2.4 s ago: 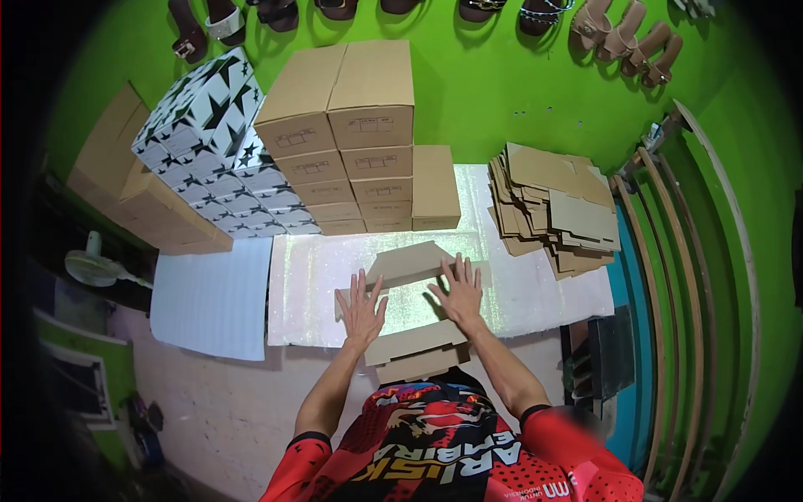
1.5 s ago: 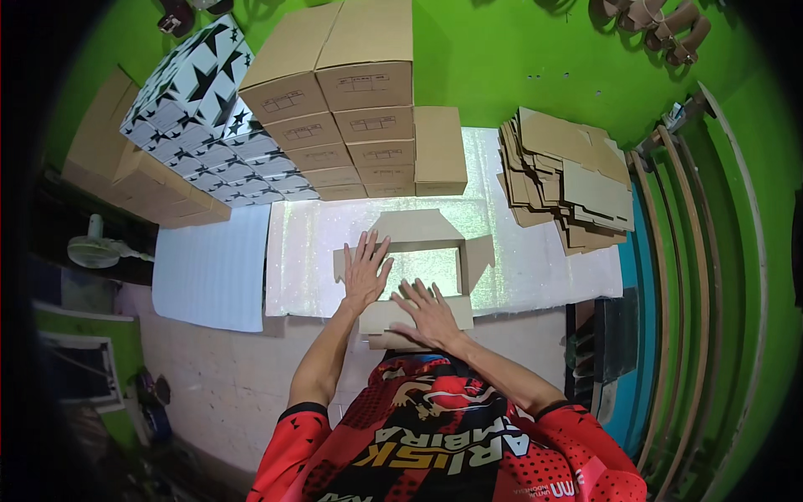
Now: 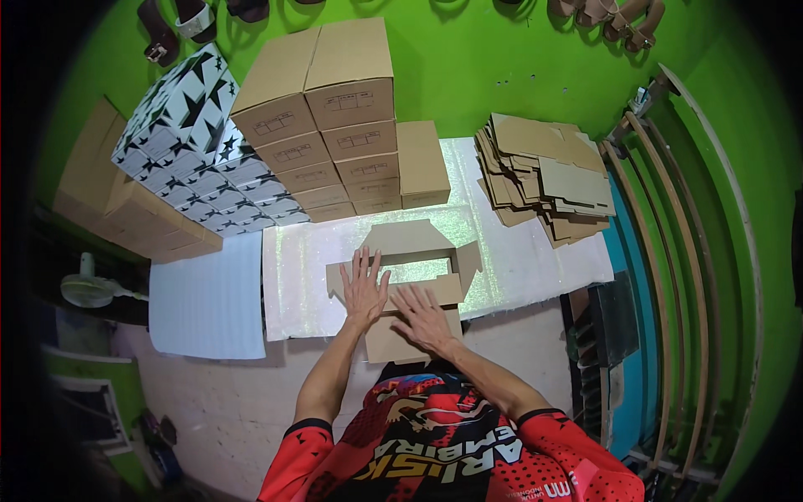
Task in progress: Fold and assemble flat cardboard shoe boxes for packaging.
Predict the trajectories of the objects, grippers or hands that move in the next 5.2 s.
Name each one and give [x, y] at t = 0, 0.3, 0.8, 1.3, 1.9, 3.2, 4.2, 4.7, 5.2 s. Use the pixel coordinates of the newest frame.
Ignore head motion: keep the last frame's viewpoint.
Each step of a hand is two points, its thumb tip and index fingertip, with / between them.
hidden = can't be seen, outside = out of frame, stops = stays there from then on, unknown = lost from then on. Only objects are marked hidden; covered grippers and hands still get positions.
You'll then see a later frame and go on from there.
right hand: [396, 324]/[398, 294] [420, 316]/[425, 287] [403, 315]/[403, 289] [408, 313]/[409, 285] [445, 293]/[470, 264] [433, 303]/[445, 268] [428, 282]/[446, 251] [427, 269]/[443, 241] [438, 247]/[439, 223]

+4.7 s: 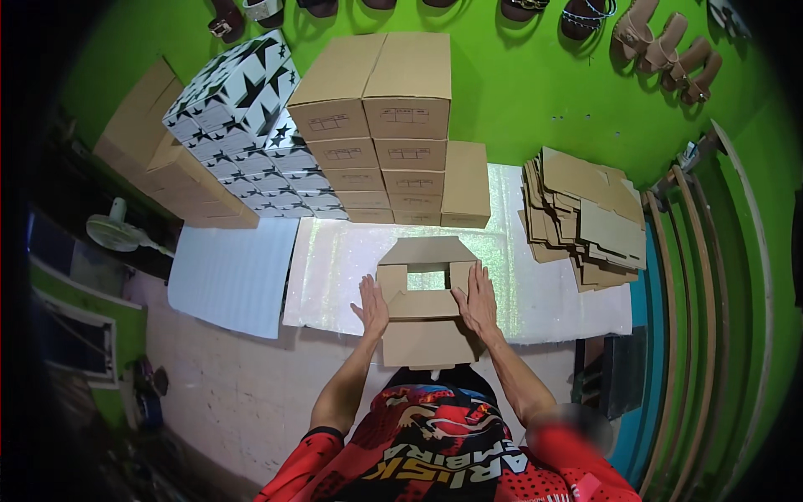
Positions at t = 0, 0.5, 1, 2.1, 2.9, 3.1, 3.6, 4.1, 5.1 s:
left hand: [378, 285]/[365, 274] [385, 280]/[383, 250] [385, 279]/[388, 262] [428, 316]/[424, 291] [421, 327]/[426, 311] [423, 327]/[426, 308] [413, 326]/[414, 264] [398, 280]/[376, 257] [395, 280]/[384, 257]
right hand: [453, 289]/[474, 265] [467, 270]/[474, 246] [471, 269]/[470, 260] [429, 285]/[437, 258] [408, 290]/[423, 264] [407, 283]/[421, 260] [438, 326]/[432, 266] [445, 283]/[468, 254] [420, 296]/[428, 262]

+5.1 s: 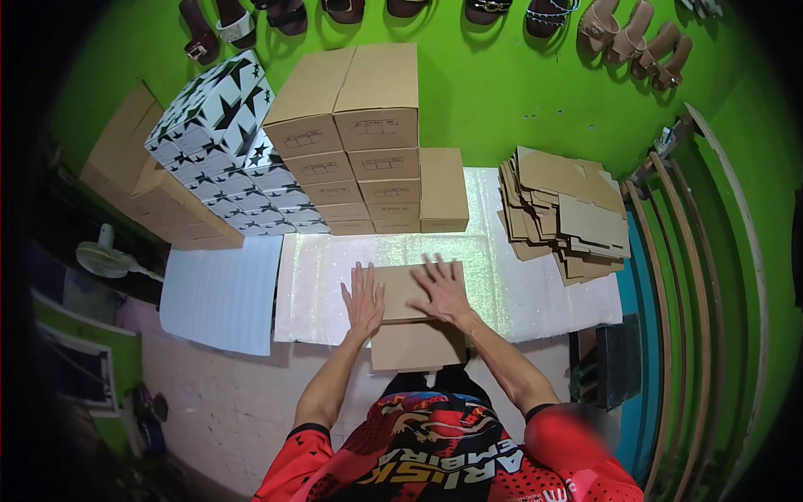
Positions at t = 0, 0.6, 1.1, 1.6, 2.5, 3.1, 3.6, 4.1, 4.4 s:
brown cardboard shoe box: [414, 297] [419, 303] [428, 281] [399, 275] [428, 296] [394, 291] stops
left hand: [382, 287]/[370, 265] [356, 298]/[356, 293] [372, 273]/[367, 258] [403, 297]/[395, 266] [424, 334]/[431, 311] [363, 325]/[349, 298] [371, 316]/[348, 294] [377, 319]/[358, 292] [375, 319]/[360, 292]
right hand: [408, 302]/[414, 267] [377, 318]/[364, 288] [378, 276]/[373, 253] [391, 291]/[400, 258] [433, 338]/[448, 304] [400, 359]/[371, 337] [431, 308]/[448, 280] [426, 325]/[438, 293] [426, 304]/[434, 278]

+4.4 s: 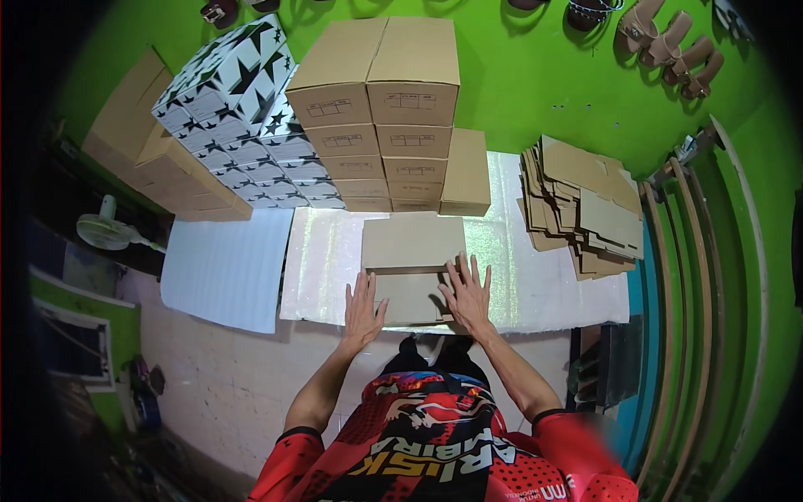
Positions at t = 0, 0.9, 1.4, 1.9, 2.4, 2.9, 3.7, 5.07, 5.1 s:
brown cardboard shoe box: [412, 276] [413, 273] [411, 295] [417, 288] [420, 283] [421, 283] [422, 284] [495, 244] [497, 233]
left hand: [386, 301]/[372, 272] [392, 300]/[378, 272] [382, 298]/[349, 273] [393, 329]/[363, 287] [399, 312]/[394, 283] [400, 313]/[393, 282] [406, 310]/[406, 284] [462, 311]/[477, 285] [465, 300]/[480, 272]
right hand: [440, 288]/[449, 262] [406, 226]/[412, 206] [425, 281]/[415, 265] [429, 319]/[428, 300] [429, 313]/[425, 292] [427, 315]/[421, 292] [434, 278]/[444, 251] [478, 314]/[480, 288] [482, 302]/[483, 276]

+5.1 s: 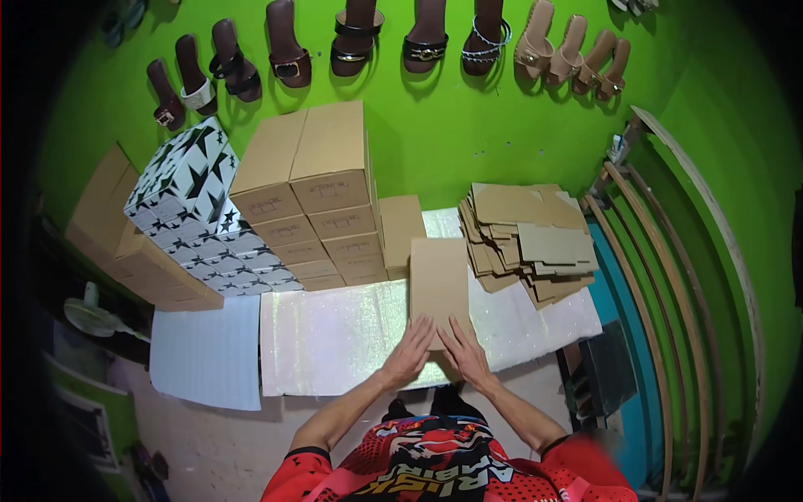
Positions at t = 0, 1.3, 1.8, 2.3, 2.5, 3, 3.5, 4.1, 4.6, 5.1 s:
brown cardboard shoe box: [439, 289] [405, 212] stops
brown cardboard shoe box blank: [533, 220] [533, 220] [540, 220] [507, 280] [500, 296] [491, 307] [480, 339] [447, 359] [409, 372] [397, 367]
left hand: [426, 355]/[432, 327] [398, 284]/[387, 248] [439, 286]/[440, 252] [463, 299]/[471, 269] [466, 310]/[474, 280] [469, 329]/[465, 308] [462, 315]/[426, 314] [441, 350]/[417, 330] [410, 363]/[412, 337] [396, 354]/[385, 323]
right hand: [443, 354]/[437, 330] [404, 262]/[400, 242] [503, 233]/[513, 219] [488, 284]/[497, 268] [504, 268]/[510, 252] [494, 286]/[497, 279] [478, 332]/[479, 328] [468, 341]/[477, 338] [434, 376]/[419, 366] [429, 375]/[411, 368]

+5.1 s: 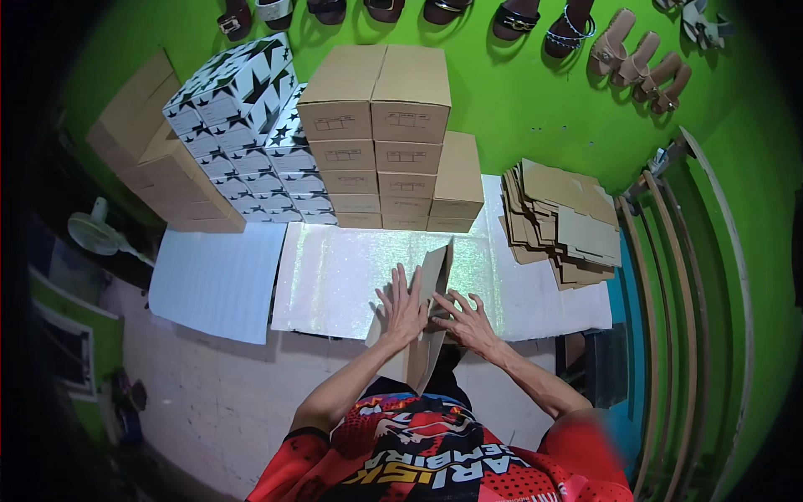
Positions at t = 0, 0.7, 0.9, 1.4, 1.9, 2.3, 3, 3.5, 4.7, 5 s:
brown cardboard shoe box blank: [424, 316] [416, 314] [421, 307] [416, 336] [427, 306] [418, 306] [421, 308] [415, 306] [428, 298] [417, 302]
left hand: [422, 304]/[419, 270] [404, 285]/[415, 271] [407, 279]/[417, 265] [410, 292]/[411, 283] [411, 273]/[412, 252] [403, 274]/[398, 263] [413, 271]/[404, 240] [407, 318]/[397, 277] [389, 306]/[372, 282] [374, 285]/[368, 262]
right hand: [450, 332]/[434, 321] [423, 334]/[435, 326] [422, 327]/[438, 323] [421, 341]/[445, 345] [427, 325]/[431, 303] [430, 341]/[431, 330] [436, 347]/[420, 329] [405, 294]/[418, 267] [452, 321]/[459, 296] [457, 329]/[463, 316]

